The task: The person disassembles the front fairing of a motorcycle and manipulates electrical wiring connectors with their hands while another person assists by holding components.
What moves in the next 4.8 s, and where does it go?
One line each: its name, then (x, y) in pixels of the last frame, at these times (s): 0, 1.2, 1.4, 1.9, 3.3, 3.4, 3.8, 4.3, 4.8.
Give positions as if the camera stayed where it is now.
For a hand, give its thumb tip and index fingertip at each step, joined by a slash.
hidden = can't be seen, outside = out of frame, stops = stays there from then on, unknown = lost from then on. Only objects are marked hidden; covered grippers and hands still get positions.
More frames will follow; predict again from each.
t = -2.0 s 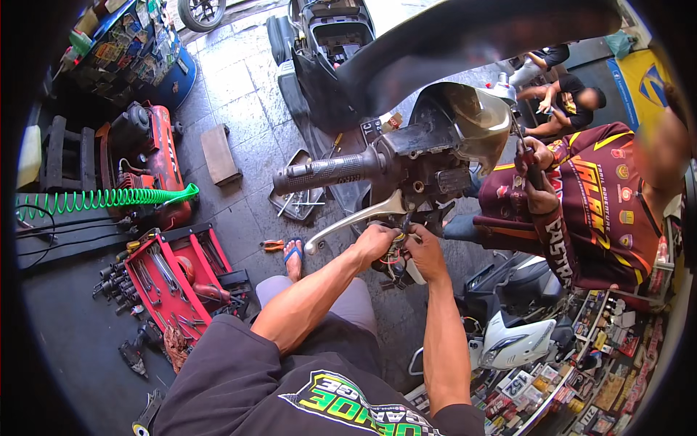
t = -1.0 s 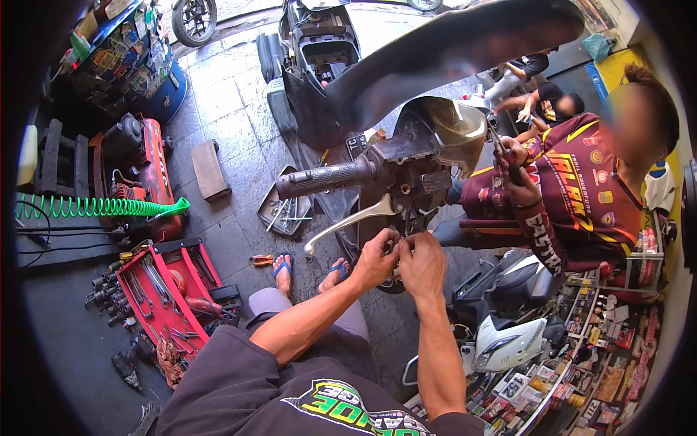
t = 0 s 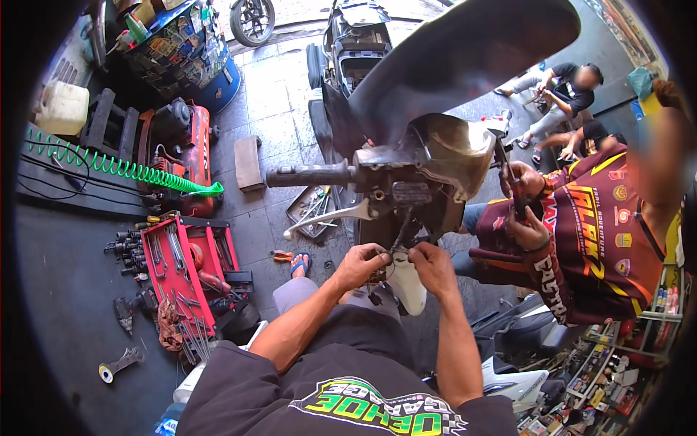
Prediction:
wiring harness with connectors: (399, 256) (397, 260) (399, 259) (397, 263) (382, 260) (385, 259) (386, 261) (393, 268) (393, 281)
left hand: (386, 254)/(388, 259) (393, 254)/(397, 253) (393, 255)/(392, 249) (391, 260)/(391, 251) (364, 243)/(367, 243) (367, 243)/(373, 244) (379, 246)/(389, 253) (390, 268)/(389, 263) (392, 277)/(396, 267)
right hand: (410, 253)/(410, 253) (402, 259)/(397, 256) (402, 260)/(397, 257) (409, 263)/(394, 253) (398, 258)/(392, 254) (396, 252)/(392, 250) (389, 255)/(379, 250) (401, 268)/(395, 266) (396, 278)/(389, 280)

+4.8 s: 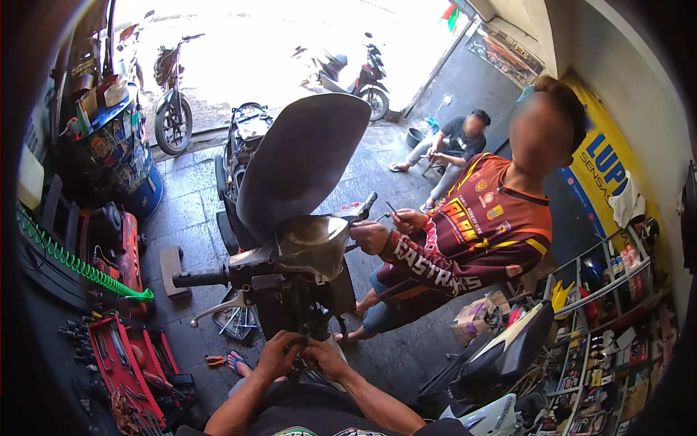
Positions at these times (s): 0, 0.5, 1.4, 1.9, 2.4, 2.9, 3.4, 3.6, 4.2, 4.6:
wiring harness with connectors: (302, 351) (296, 346) (297, 344) (298, 344) (297, 347) (308, 336) (294, 337) (292, 340) (293, 341) (298, 347)
left hand: (298, 347)/(299, 337) (296, 340)/(294, 332) (281, 323)/(288, 319) (280, 316)/(285, 315) (272, 304)/(277, 312) (304, 326)/(299, 334) (277, 322)/(287, 324) (275, 323)/(279, 338) (241, 306)/(250, 324) (247, 367)/(238, 366)
right hand: (305, 348)/(299, 351) (299, 349)/(294, 356) (303, 345)/(303, 347) (304, 350)/(303, 350) (308, 351)/(306, 350) (308, 321)/(304, 326) (298, 314)/(293, 320) (298, 315)/(292, 321) (307, 315)/(300, 322) (308, 333)/(302, 337)

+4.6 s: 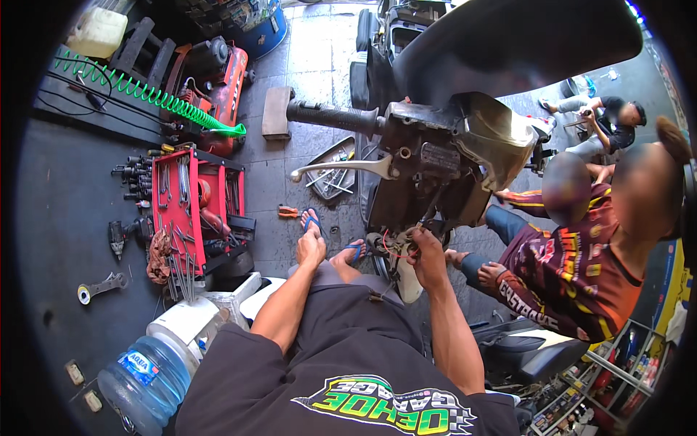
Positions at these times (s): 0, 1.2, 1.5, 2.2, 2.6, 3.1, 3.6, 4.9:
wiring harness with connectors: (399, 243) (402, 244) (407, 242) (412, 246) (412, 246) (412, 251) (409, 253) (398, 245)
left hand: (323, 235)/(313, 231) (397, 241)/(398, 244) (403, 239)/(401, 240) (408, 242)/(407, 241) (409, 243)/(405, 239) (405, 256)/(409, 248) (399, 256)/(404, 250) (391, 250)/(393, 245)
right hand: (417, 232)/(408, 234) (407, 248)/(403, 249) (411, 246)/(408, 250) (415, 249)/(413, 244) (413, 250)/(409, 249) (418, 253)/(416, 253) (417, 259)/(417, 261) (401, 251)/(396, 243)

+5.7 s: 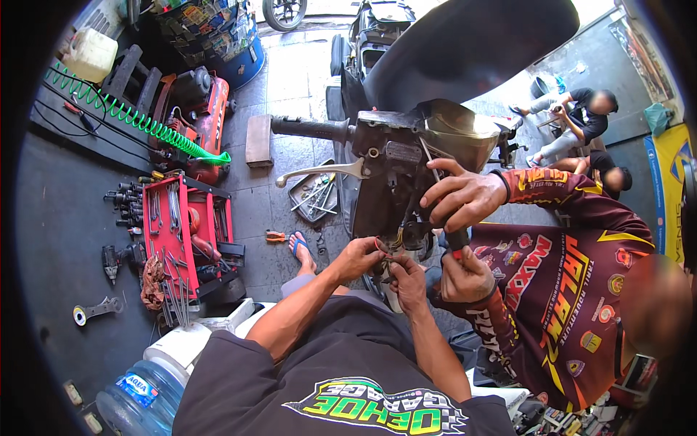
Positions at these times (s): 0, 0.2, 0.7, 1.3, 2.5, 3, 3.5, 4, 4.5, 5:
right hand: (392, 264)/(392, 261) (397, 264)/(397, 261) (383, 270)/(384, 274) (389, 268)/(392, 268) (386, 273)/(381, 270) (387, 273)/(383, 269) (386, 272)/(382, 269) (389, 273)/(385, 270) stops

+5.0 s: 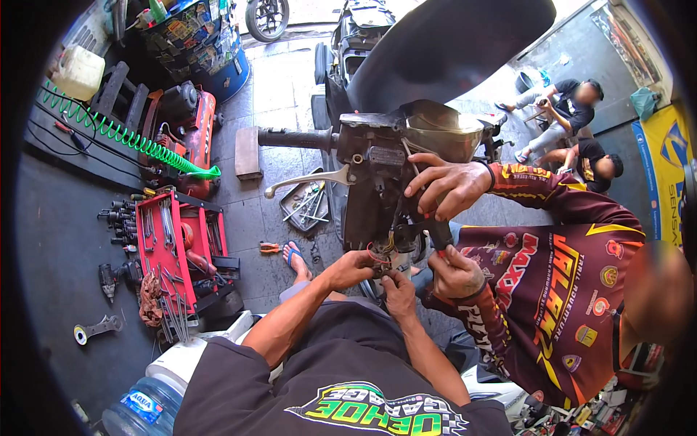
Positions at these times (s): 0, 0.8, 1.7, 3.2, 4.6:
left hand: (376, 273)/(386, 265) (376, 259)/(376, 268) (380, 276)/(391, 266) (367, 266)/(371, 258) (380, 262)/(379, 264)

